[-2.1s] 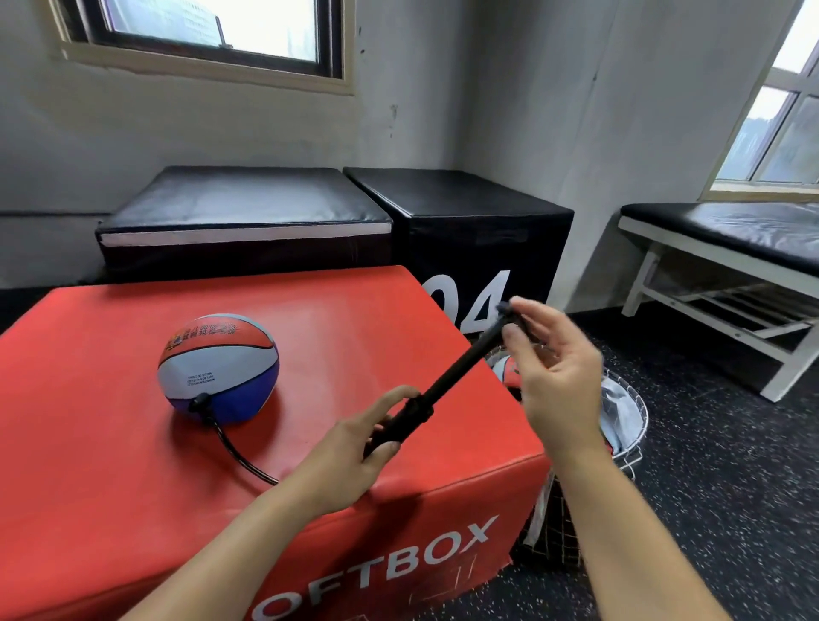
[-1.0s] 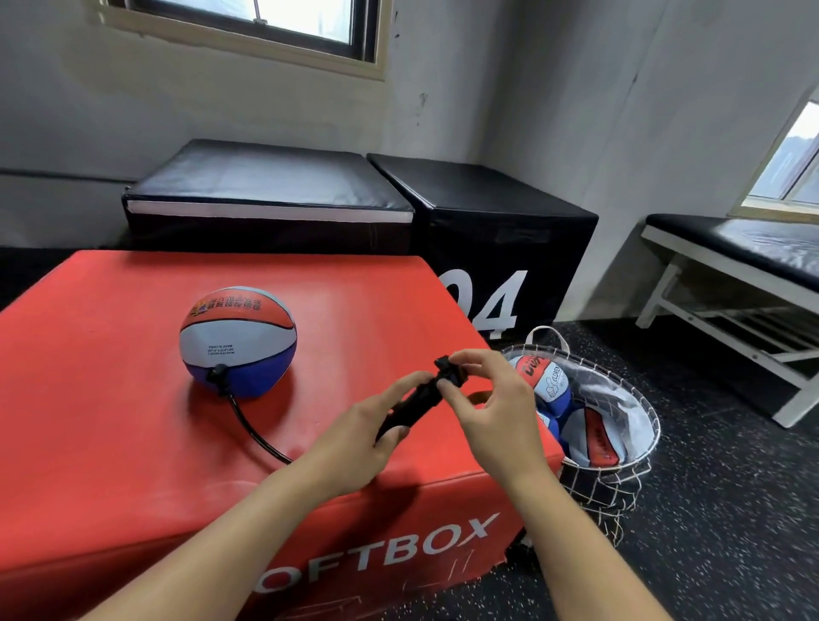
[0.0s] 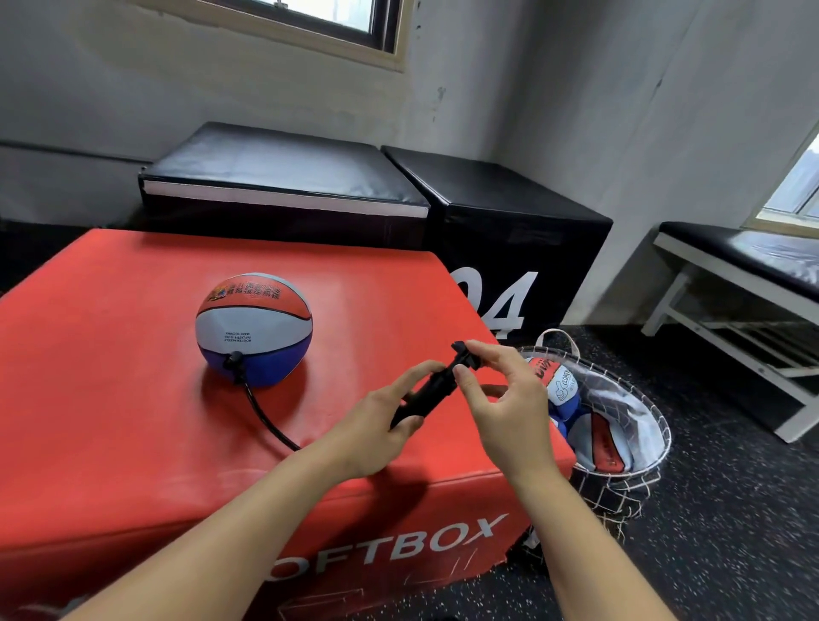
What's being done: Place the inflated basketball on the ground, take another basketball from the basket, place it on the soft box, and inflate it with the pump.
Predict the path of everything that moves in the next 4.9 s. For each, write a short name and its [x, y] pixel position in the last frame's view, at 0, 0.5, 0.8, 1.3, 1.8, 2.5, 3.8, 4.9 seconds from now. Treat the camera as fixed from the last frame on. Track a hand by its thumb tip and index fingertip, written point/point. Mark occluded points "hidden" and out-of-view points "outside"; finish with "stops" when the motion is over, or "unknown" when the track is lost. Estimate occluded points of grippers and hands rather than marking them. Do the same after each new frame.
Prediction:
black hand pump with hose: [420, 402] [436, 408] [439, 412] [419, 402] [429, 413] [431, 406] [434, 408] [442, 412]
left hand: [414, 414]/[446, 361] [418, 423]/[458, 373] [426, 424]/[464, 376] [410, 414]/[442, 362] [419, 423]/[457, 371] [419, 420]/[453, 369] [420, 421]/[457, 370] [425, 423]/[463, 373]
right hand: [460, 365]/[463, 343] [513, 350]/[519, 336] [560, 335]/[569, 313] [474, 358]/[472, 334] [480, 375]/[491, 359] [512, 346]/[521, 319] [542, 327]/[553, 305] [538, 341]/[551, 327]

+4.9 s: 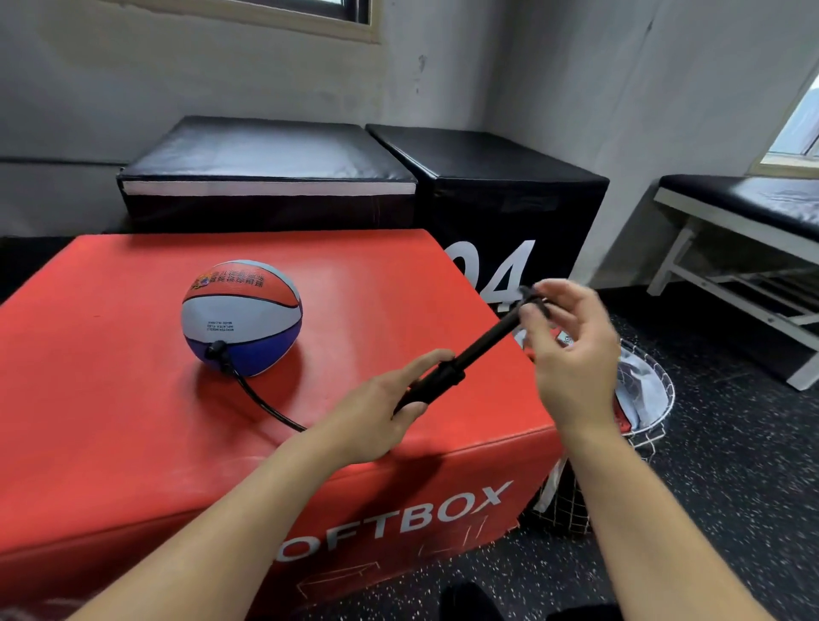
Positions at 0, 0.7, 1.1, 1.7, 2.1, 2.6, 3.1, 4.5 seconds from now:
black hand pump with hose: [433, 385] [418, 380] [413, 383] [428, 383] [415, 381] [424, 387] [428, 387] [400, 394]
left hand: [418, 399]/[452, 345] [411, 392]/[438, 337] [409, 392]/[437, 335] [413, 398]/[447, 345] [406, 391]/[433, 337] [412, 400]/[447, 345] [416, 400]/[450, 349] [388, 411]/[425, 356]
right hand: [524, 305]/[536, 290] [459, 335]/[470, 309] [441, 350]/[447, 328] [521, 299]/[525, 274] [457, 333]/[458, 307] [467, 352]/[470, 329] [542, 302]/[552, 276] [529, 289]/[531, 268]

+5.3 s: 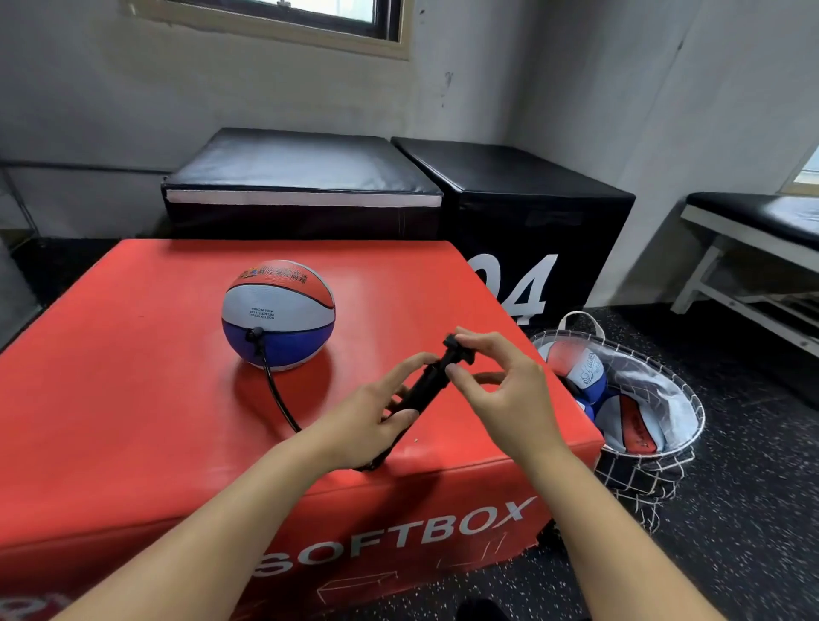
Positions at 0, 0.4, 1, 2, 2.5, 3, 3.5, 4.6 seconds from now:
black hand pump with hose: [417, 398] [430, 400] [422, 395] [434, 402] [420, 396] [409, 403] [438, 406] [427, 401]
left hand: [413, 408]/[441, 351] [419, 414]/[454, 361] [412, 410]/[443, 357] [417, 412]/[455, 363] [411, 404]/[442, 355] [413, 401]/[438, 347] [424, 417]/[462, 367] [420, 408]/[454, 355]
right hand: [452, 365]/[455, 339] [497, 330]/[506, 317] [496, 314]/[506, 297] [526, 318]/[534, 309] [498, 314]/[505, 292] [437, 361]/[447, 345] [557, 324]/[562, 308] [460, 367]/[461, 346]

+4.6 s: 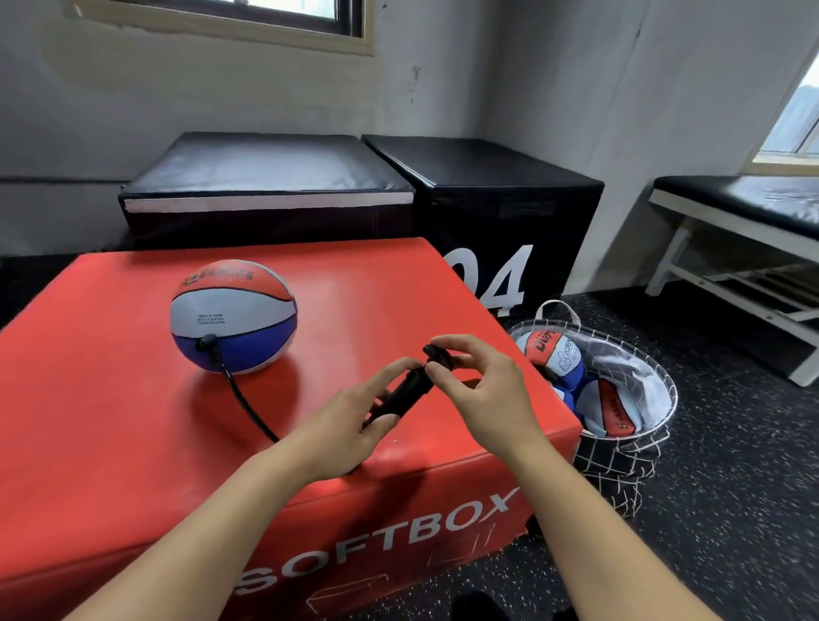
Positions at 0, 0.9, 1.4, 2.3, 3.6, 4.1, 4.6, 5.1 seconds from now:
black hand pump with hose: [399, 402] [363, 404] [375, 409] [357, 409] [379, 408] [355, 414] [328, 390] [330, 399]
left hand: [393, 410]/[423, 354] [385, 411]/[413, 356] [385, 408]/[412, 351] [382, 410]/[409, 355] [387, 415]/[419, 362] [377, 405]/[398, 348] [285, 367]/[291, 319] [202, 350]/[171, 316]
right hand: [430, 365]/[429, 344] [446, 328]/[449, 310] [424, 366]/[424, 345] [445, 322]/[450, 304] [481, 318]/[483, 299] [408, 362]/[403, 336] [377, 343]/[396, 298] [376, 376]/[400, 331]

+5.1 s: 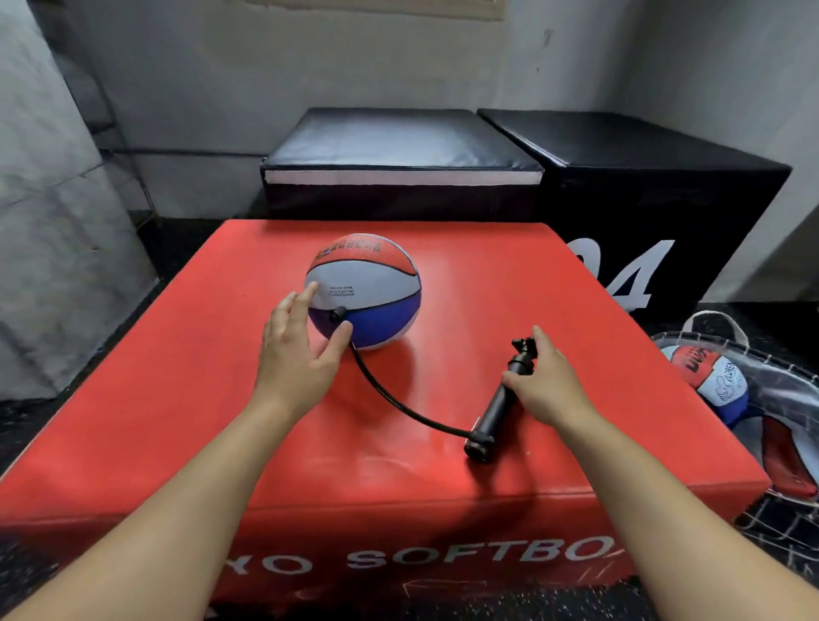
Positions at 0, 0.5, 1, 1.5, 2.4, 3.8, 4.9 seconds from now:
red, white and blue basketball: [363, 291] [366, 285] [380, 312] [383, 306] [376, 323] [342, 310] [152, 535]
black hand pump with hose: [499, 407] [484, 379] [484, 379] [484, 379] [484, 379] [408, 421] [398, 429]
left hand: [345, 326]/[316, 288] [332, 332]/[312, 282] [345, 318]/[327, 290] [376, 329]/[332, 270] [398, 365]/[369, 281] [349, 328]/[305, 268] [166, 589]/[77, 372]
right hand: [508, 376]/[536, 329] [406, 334]/[412, 281] [422, 313]/[438, 283] [400, 313]/[431, 266] [390, 300]/[392, 288] [541, 253]/[551, 244] [348, 480]/[363, 340]

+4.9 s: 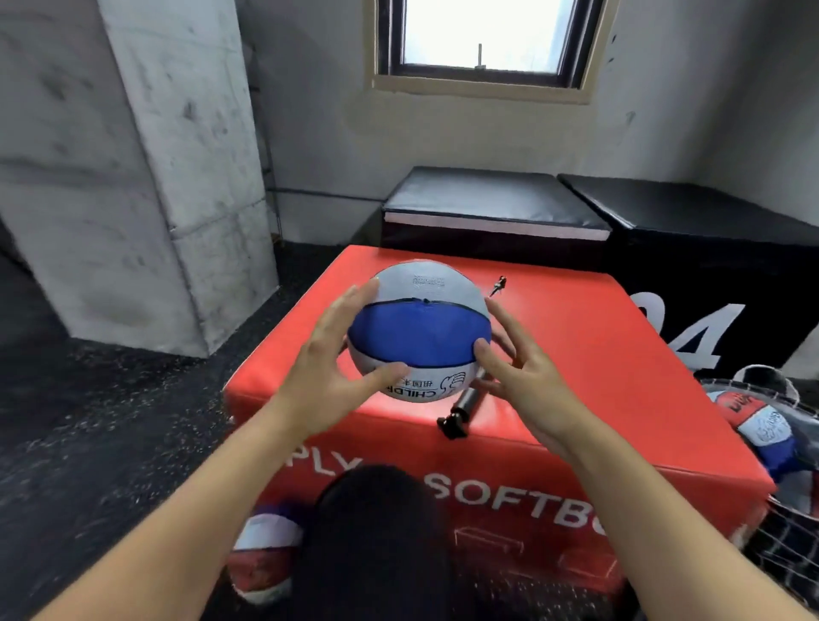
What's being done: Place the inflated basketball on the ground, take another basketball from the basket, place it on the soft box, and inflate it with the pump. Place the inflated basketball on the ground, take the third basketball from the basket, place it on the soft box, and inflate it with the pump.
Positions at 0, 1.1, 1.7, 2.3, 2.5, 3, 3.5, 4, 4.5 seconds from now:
red, white and blue basketball: [418, 330] outside outside outside outside hidden hidden hidden hidden
left hand: [401, 369]/[376, 285] outside/[175, 597] outside [217, 576]/[222, 518] [280, 472]/[282, 423] [597, 400]/[597, 356] [755, 464]/[771, 428] [744, 416]/[752, 389] [745, 402]/[750, 377]
right hand: [473, 348]/[481, 297] outside/[262, 583] outside [232, 569]/[261, 517] [277, 461]/[299, 419] [635, 400]/[644, 369] [809, 463]/outside [753, 437]/[774, 419] [770, 426]/[787, 411]

